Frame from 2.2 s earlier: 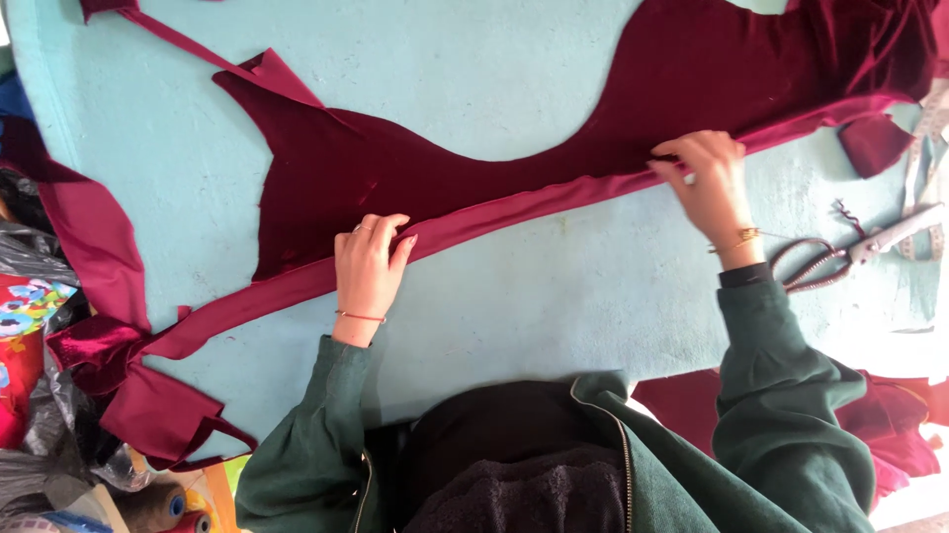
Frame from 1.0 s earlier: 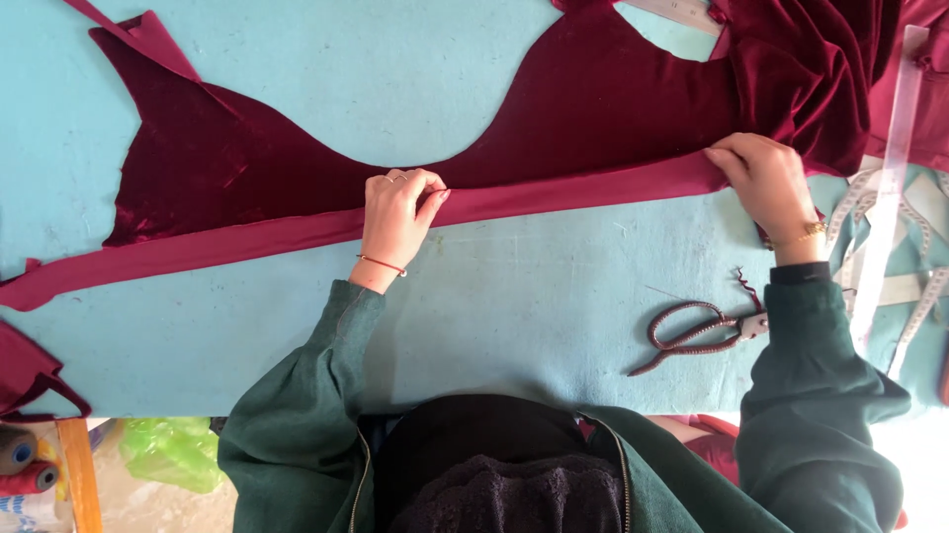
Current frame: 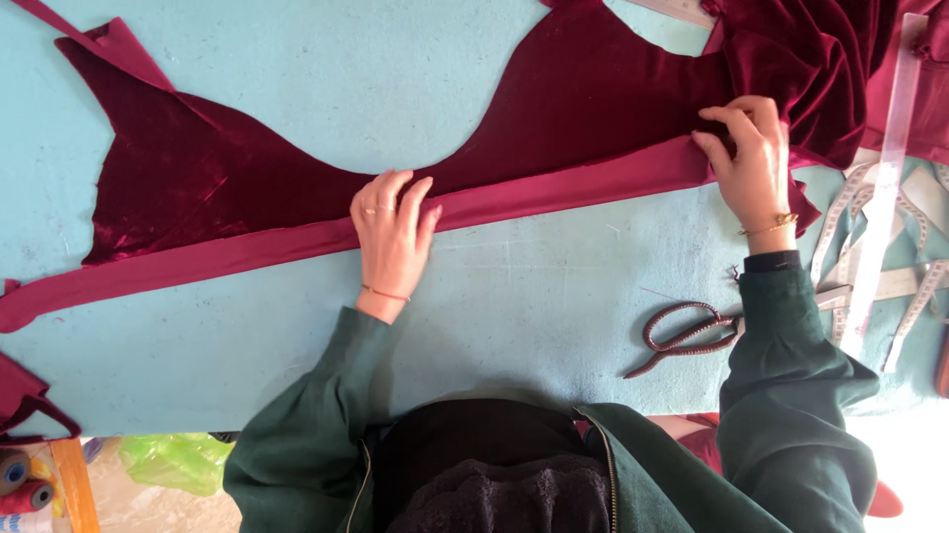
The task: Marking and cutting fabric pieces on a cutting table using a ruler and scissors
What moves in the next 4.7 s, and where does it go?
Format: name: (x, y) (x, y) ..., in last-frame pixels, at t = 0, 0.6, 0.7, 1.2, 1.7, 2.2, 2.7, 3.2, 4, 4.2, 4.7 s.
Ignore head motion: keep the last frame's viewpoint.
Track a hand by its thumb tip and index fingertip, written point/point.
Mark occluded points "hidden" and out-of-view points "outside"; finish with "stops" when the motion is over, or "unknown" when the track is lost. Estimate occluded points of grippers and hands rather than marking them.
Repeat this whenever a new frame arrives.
burgundy velvet fabric piece: (445, 185) (437, 186) (444, 184) (442, 185) (426, 193) (434, 188) (434, 186) (442, 186) (428, 183) (428, 183) (441, 179)
left hand: (434, 201)/(428, 181) (520, 261)/(501, 202) (521, 260)/(500, 202) (343, 238)/(324, 222) (272, 249)/(254, 251) (278, 248)/(257, 247) (278, 241)/(259, 238) (290, 235)/(272, 229) (334, 284)/(341, 267) (327, 256)/(338, 244) (357, 226)/(367, 227)
right hand: (698, 132)/(705, 113) (647, 217)/(669, 164) (662, 215)/(691, 163) (497, 222)/(490, 186) (402, 224)/(412, 213) (408, 218)/(411, 207) (409, 209)/(406, 202) (482, 195)/(477, 175) (525, 247)/(509, 224) (582, 224)/(562, 218) (643, 186)/(635, 188)

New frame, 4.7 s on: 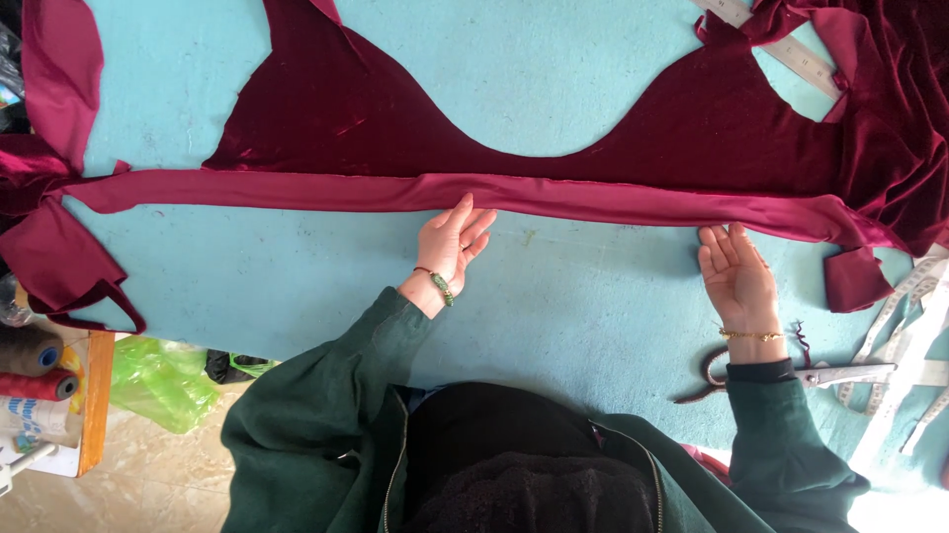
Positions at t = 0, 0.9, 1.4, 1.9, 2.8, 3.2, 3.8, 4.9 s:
burgundy velvet fabric piece: (558, 175) (555, 182) (550, 181) (548, 191) (556, 185) (559, 183) (548, 179) (548, 179)
left hand: (471, 198)/(472, 202) (471, 211)/(467, 225) (410, 244)/(414, 236) (337, 182)/(318, 190) (441, 264)/(426, 197) (440, 264)/(427, 199) (314, 215)/(268, 165) (520, 255)/(518, 193)
right hand: (739, 228)/(729, 228) (750, 232)/(768, 238) (686, 238)/(691, 230) (454, 195)/(460, 180) (457, 196)/(476, 188) (458, 190)/(473, 171) (429, 242)/(419, 181) (673, 255)/(700, 196)

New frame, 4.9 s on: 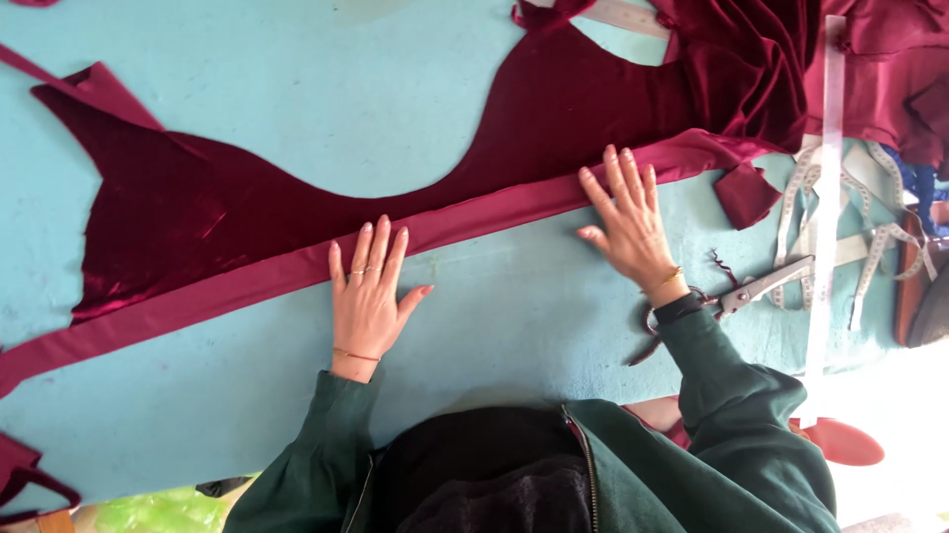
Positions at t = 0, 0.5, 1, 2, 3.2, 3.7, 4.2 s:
left hand: (433, 286)/(405, 230) (536, 266)/(527, 200) (613, 236)/(633, 180) (640, 231)/(666, 180) (633, 236)/(641, 162) (524, 254)/(486, 193) (325, 291)/(244, 265)
right hand: (573, 235)/(579, 170) (729, 171)/(726, 165) (712, 154)/(723, 157) (680, 144)/(694, 134) (634, 193)/(647, 132) (609, 201)/(622, 149) (611, 198)/(624, 147)

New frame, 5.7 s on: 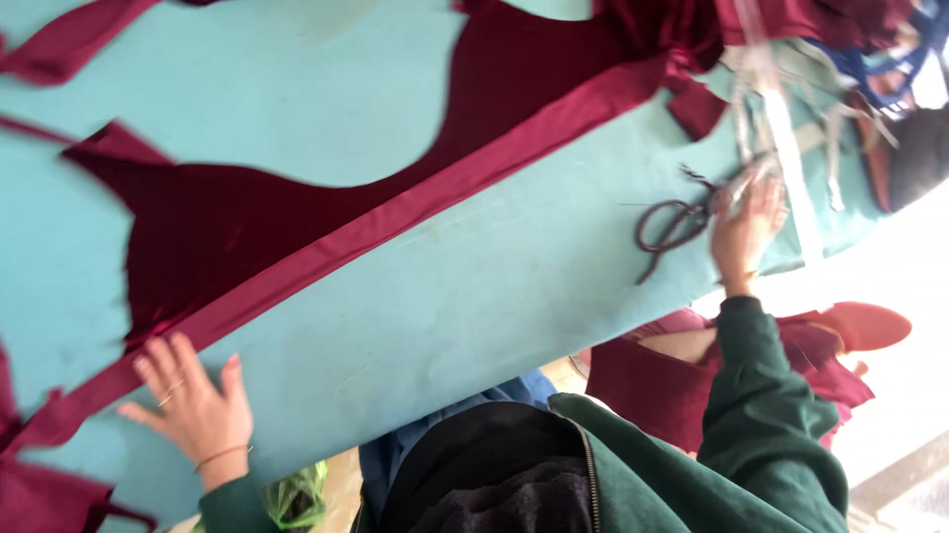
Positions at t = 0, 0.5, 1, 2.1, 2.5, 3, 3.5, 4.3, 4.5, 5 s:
clear plastic ruler: (776, 118) (776, 96) (636, 31) (391, 235) (387, 236) (370, 247) (354, 254) (362, 248) stops
left hand: (233, 360)/(173, 338) (191, 370)/(127, 364) (187, 387)/(122, 392) (169, 402)/(143, 386) (172, 399)/(143, 383) (178, 388)/(146, 375) (170, 395)/(142, 379) (394, 252)/(369, 229) (399, 247)/(368, 230) (392, 244)/(367, 216)
right hand: (725, 197)/(748, 171) (795, 216)/(826, 207) (676, 154)/(677, 136) (457, 214)/(442, 186) (456, 214)/(444, 183) (461, 203)/(452, 171) (586, 135)/(586, 121) (659, 110)/(649, 117) (654, 104)/(644, 107) (630, 97)/(637, 108)

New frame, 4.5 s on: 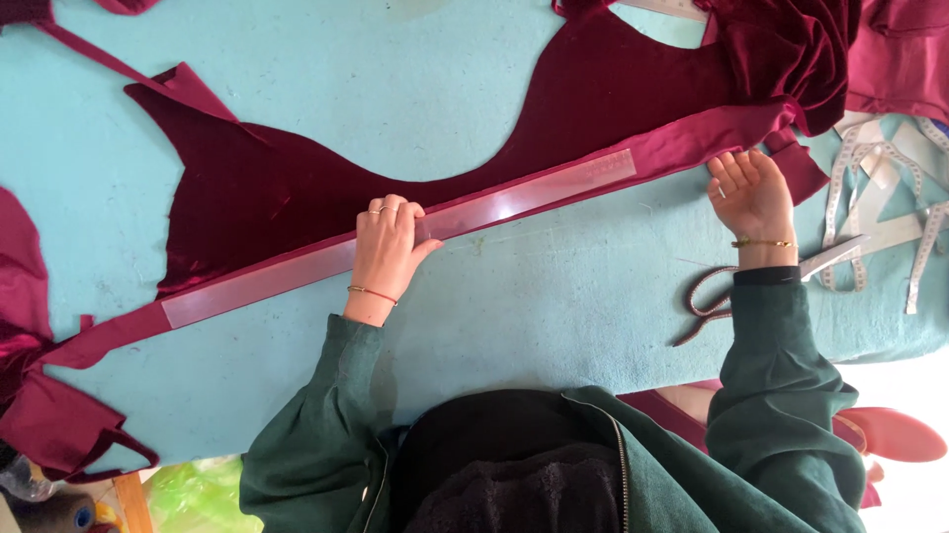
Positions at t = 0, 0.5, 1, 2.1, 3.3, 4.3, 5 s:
burgundy velvet fabric piece: (457, 194) (457, 194) (459, 194) (463, 195) (463, 192) (488, 178) (488, 178)
clear plastic ruler: (408, 234) (405, 230) (412, 230) (436, 327) (436, 327) (425, 324) (430, 321)
left hand: (442, 242)/(416, 219) (436, 238)/(418, 207) (445, 233)/(417, 210) (478, 281)/(465, 249) (467, 262)/(448, 208) (195, 336)/(125, 345) (219, 317)/(173, 297)
right hand: (750, 154)/(737, 152) (726, 140)/(731, 154) (696, 146)/(689, 147) (691, 134)/(672, 131) (697, 127)/(699, 131) (542, 331)/(546, 308) (541, 330)/(543, 301)

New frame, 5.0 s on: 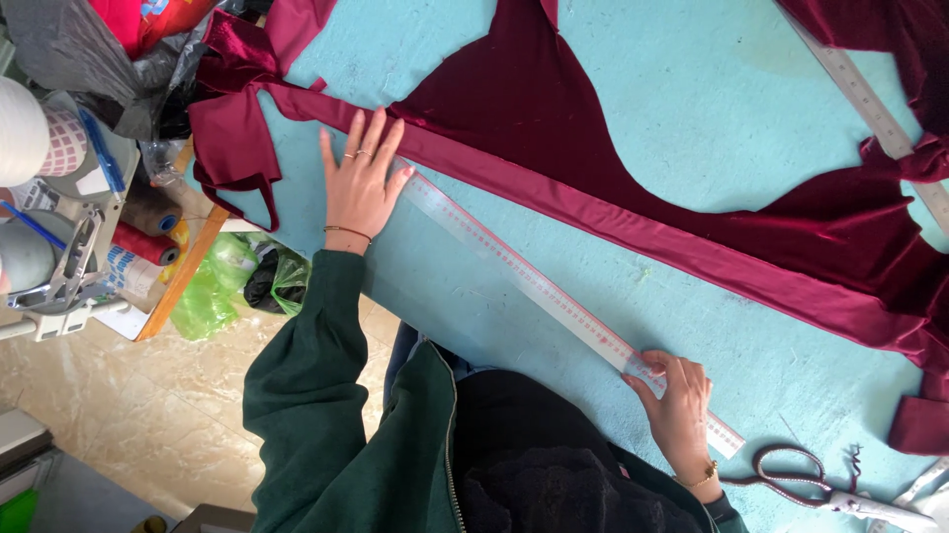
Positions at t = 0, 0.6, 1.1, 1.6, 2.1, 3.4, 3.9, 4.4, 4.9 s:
clear plastic ruler: (556, 301) (549, 297) (553, 298) (552, 298) (609, 271) (598, 221) stops
left hand: (412, 163)/(399, 120) (445, 77)/(440, 75) (430, 83)/(421, 63) (380, 150)/(371, 135) (381, 166)/(372, 153) (379, 160)/(383, 135) (376, 160)/(381, 135) stops
right hand: (627, 380)/(646, 359) (624, 379)/(642, 358) (623, 378)/(638, 355) (622, 370)/(638, 360) (668, 333)/(689, 299) (659, 274)/(685, 236) (814, 329)/(837, 318) (814, 324)/(823, 315) (820, 315)/(831, 319)

